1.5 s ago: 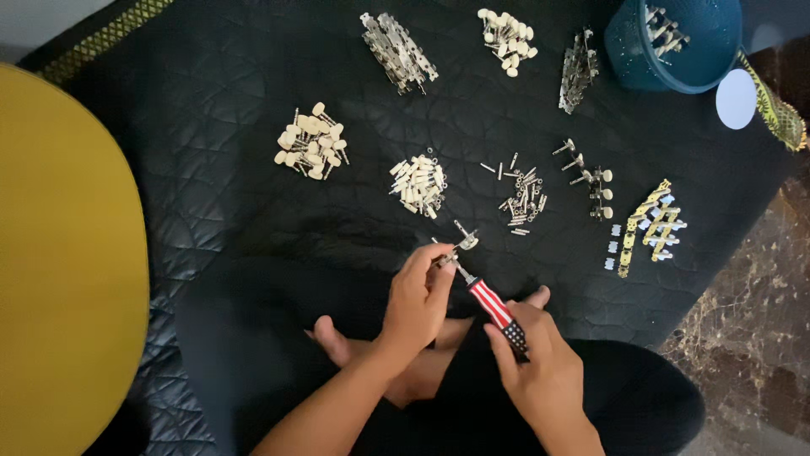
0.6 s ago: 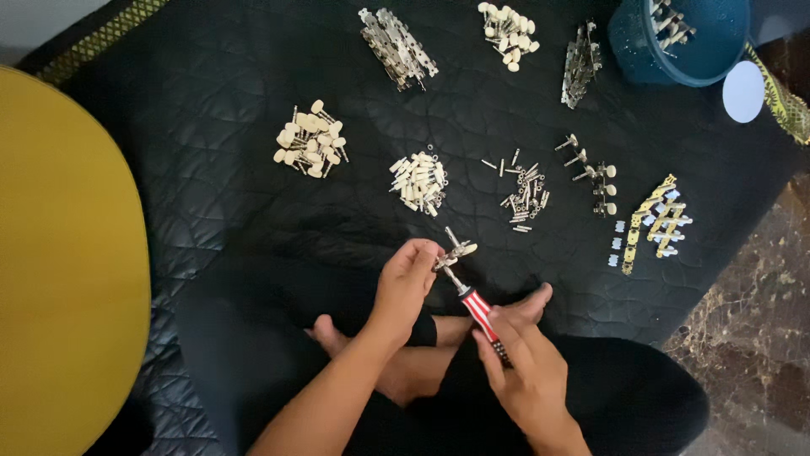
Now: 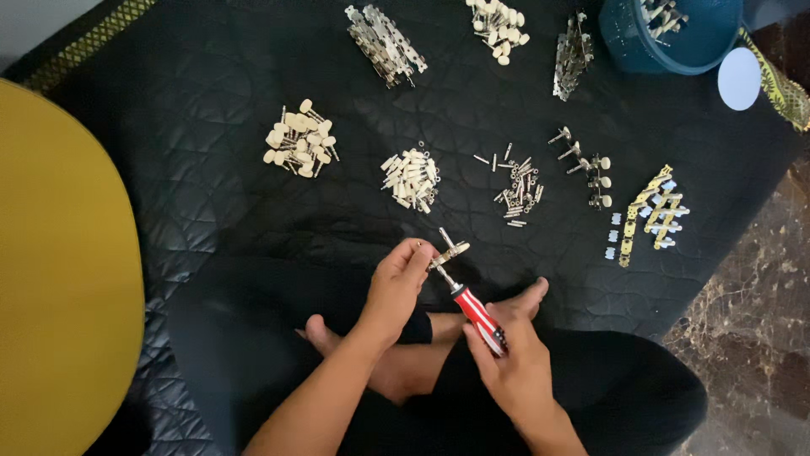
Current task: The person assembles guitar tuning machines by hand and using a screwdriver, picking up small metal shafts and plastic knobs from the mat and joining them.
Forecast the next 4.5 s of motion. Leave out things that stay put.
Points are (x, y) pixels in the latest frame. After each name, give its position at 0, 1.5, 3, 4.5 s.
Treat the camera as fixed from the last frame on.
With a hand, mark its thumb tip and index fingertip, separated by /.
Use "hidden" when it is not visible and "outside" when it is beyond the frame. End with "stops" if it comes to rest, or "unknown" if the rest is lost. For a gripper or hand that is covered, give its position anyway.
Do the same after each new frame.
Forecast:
American flag pattern screwdriver: (473, 310) (467, 311) (514, 313) (500, 339)
tuning machine plate with cream knobs: (444, 257) (445, 258) (479, 303) (465, 279)
left hand: (427, 247)/(435, 266) (428, 253)/(438, 271) (470, 287)/(476, 298) (450, 269)/(455, 280)
right hand: (469, 335)/(486, 310) (460, 334)/(476, 310) (474, 317)/(510, 297) (503, 360)/(513, 339)

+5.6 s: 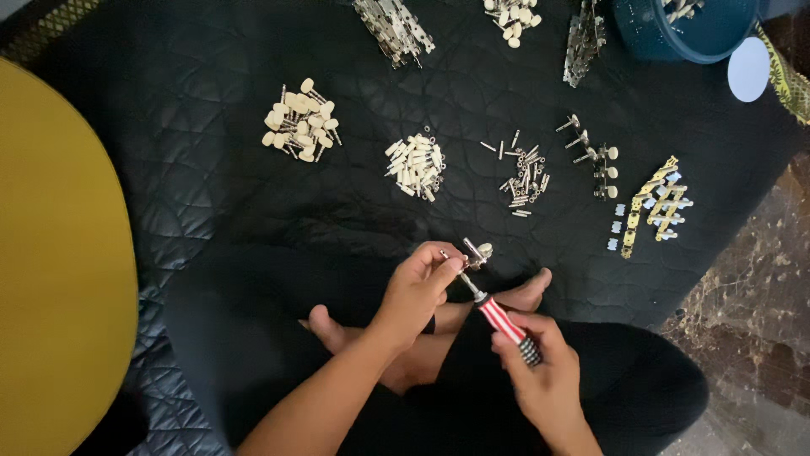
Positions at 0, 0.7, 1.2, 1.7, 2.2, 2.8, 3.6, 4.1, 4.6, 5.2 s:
American flag pattern screwdriver: (501, 320) (492, 315) (500, 315) (492, 317) (496, 322) (493, 308) (493, 314) (496, 302) stops
left hand: (455, 262)/(460, 262) (456, 255)/(460, 254) (458, 262)/(463, 242) (457, 261)/(462, 252) (460, 266)/(467, 257) (444, 249)/(449, 237) (449, 258)/(459, 229) (444, 258)/(452, 228) stops
right hand: (498, 338)/(509, 318) (481, 342)/(504, 316) (506, 327)/(500, 307) (503, 331)/(493, 312) (516, 326)/(513, 310) (488, 329)/(509, 309) (483, 337)/(509, 318) (500, 328)/(514, 306) (508, 327)/(500, 309) (491, 340)/(523, 309)

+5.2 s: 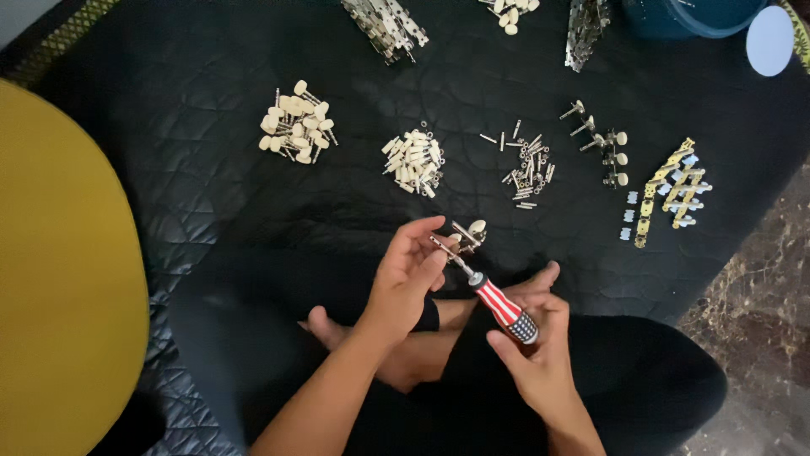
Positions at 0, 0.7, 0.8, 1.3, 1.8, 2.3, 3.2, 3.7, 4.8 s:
American flag pattern screwdriver: (496, 301) (500, 304) (500, 306) (495, 306) (496, 304) (491, 299) (483, 294) (481, 306) (479, 309)
tuning machine plate with cream knobs: (462, 244) (466, 257) (467, 257) (467, 251) (464, 250) (455, 243) (445, 244) (451, 249) (466, 262)
left hand: (440, 255)/(443, 223) (442, 266)/(451, 234) (443, 267)/(454, 238) (443, 265)/(455, 237) (443, 258)/(453, 230) (439, 257)/(447, 233) (431, 252)/(443, 234) (436, 255)/(450, 244) (447, 272)/(466, 261)
right hand: (494, 335)/(525, 303) (508, 328)/(517, 297) (524, 324)/(505, 303) (529, 315)/(497, 307) (529, 313)/(513, 287) (514, 320)/(505, 300) (488, 316)/(502, 298) (473, 321)/(488, 292) (483, 310)/(471, 298)

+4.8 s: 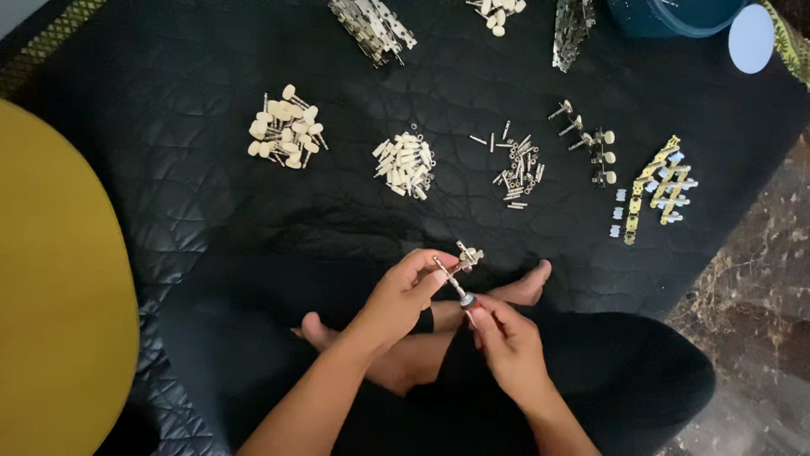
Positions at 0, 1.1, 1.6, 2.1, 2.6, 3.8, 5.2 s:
American flag pattern screwdriver: (473, 310) hidden hidden (521, 238) stops
tuning machine plate with cream knobs: (459, 265) (453, 236) (469, 246) (447, 224) (456, 232) (449, 230) (459, 211)
left hand: (440, 274)/(459, 263) (437, 251)/(445, 235) (443, 253)/(450, 259) (424, 248)/(435, 244) (429, 257)/(439, 252) (423, 249)/(437, 246) (442, 245)/(447, 242)
right hand: (477, 312)/(465, 300) (500, 238)/(494, 195) (493, 247)/(481, 225) (514, 220)/(513, 205) (501, 226)/(508, 203) (502, 206)/(504, 182) (481, 289)/(473, 278)

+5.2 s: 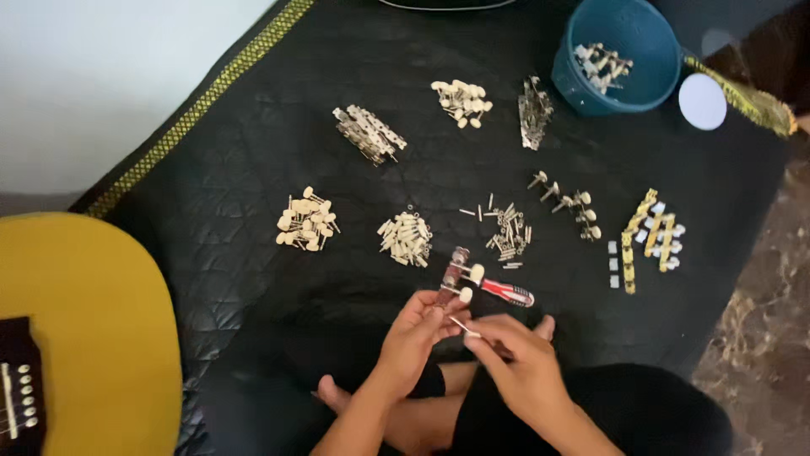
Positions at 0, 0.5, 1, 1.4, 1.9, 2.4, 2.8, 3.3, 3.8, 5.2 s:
tuning machine plate with cream knobs: (452, 276) (462, 286) (459, 288) (450, 285) (435, 281) (438, 283) (449, 293) (460, 295) (457, 299) (439, 300)
tuning peg with cream knob: (466, 329) (464, 322) (457, 322) (448, 318) (438, 314) (440, 316) (446, 327) (452, 333) (453, 335) (442, 323)
left hand: (440, 306)/(445, 303) (449, 315)/(460, 307) (447, 320)/(455, 305) (437, 310)/(445, 305) (428, 305)/(434, 299) (431, 310)/(437, 301) (436, 319)/(443, 306) (442, 323)/(453, 309) (443, 323)/(456, 310) (436, 326)/(444, 292)
right hand: (472, 341)/(465, 332) (473, 333)/(462, 312) (468, 335)/(453, 317) (456, 333)/(444, 316) (514, 260)/(515, 248) (503, 250)/(501, 240) (474, 319)/(467, 318) (457, 319)/(452, 328) (461, 317)/(457, 319) (445, 331)/(439, 302)

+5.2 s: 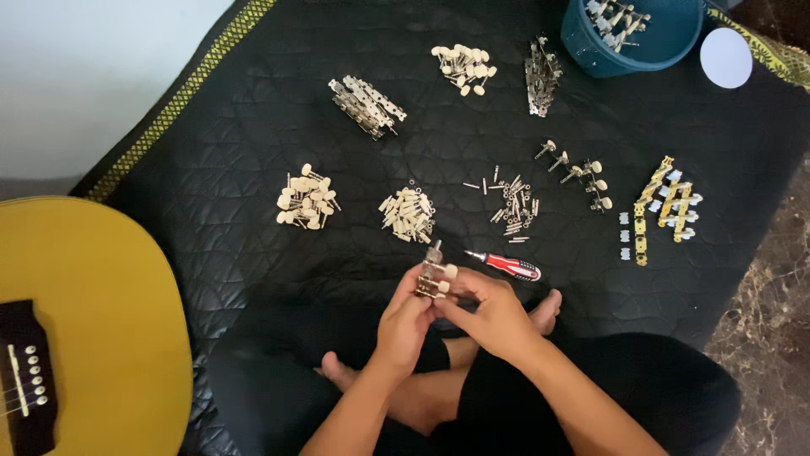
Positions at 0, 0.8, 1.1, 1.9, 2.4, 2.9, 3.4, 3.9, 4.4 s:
right hand: (437, 303)/(430, 274) (447, 295)/(446, 283) (550, 226)/(543, 215) (510, 227)/(508, 219) (510, 224)/(509, 227) (512, 221)/(516, 224) (517, 290)/(513, 276) (500, 300)/(501, 282) (481, 312)/(469, 304)

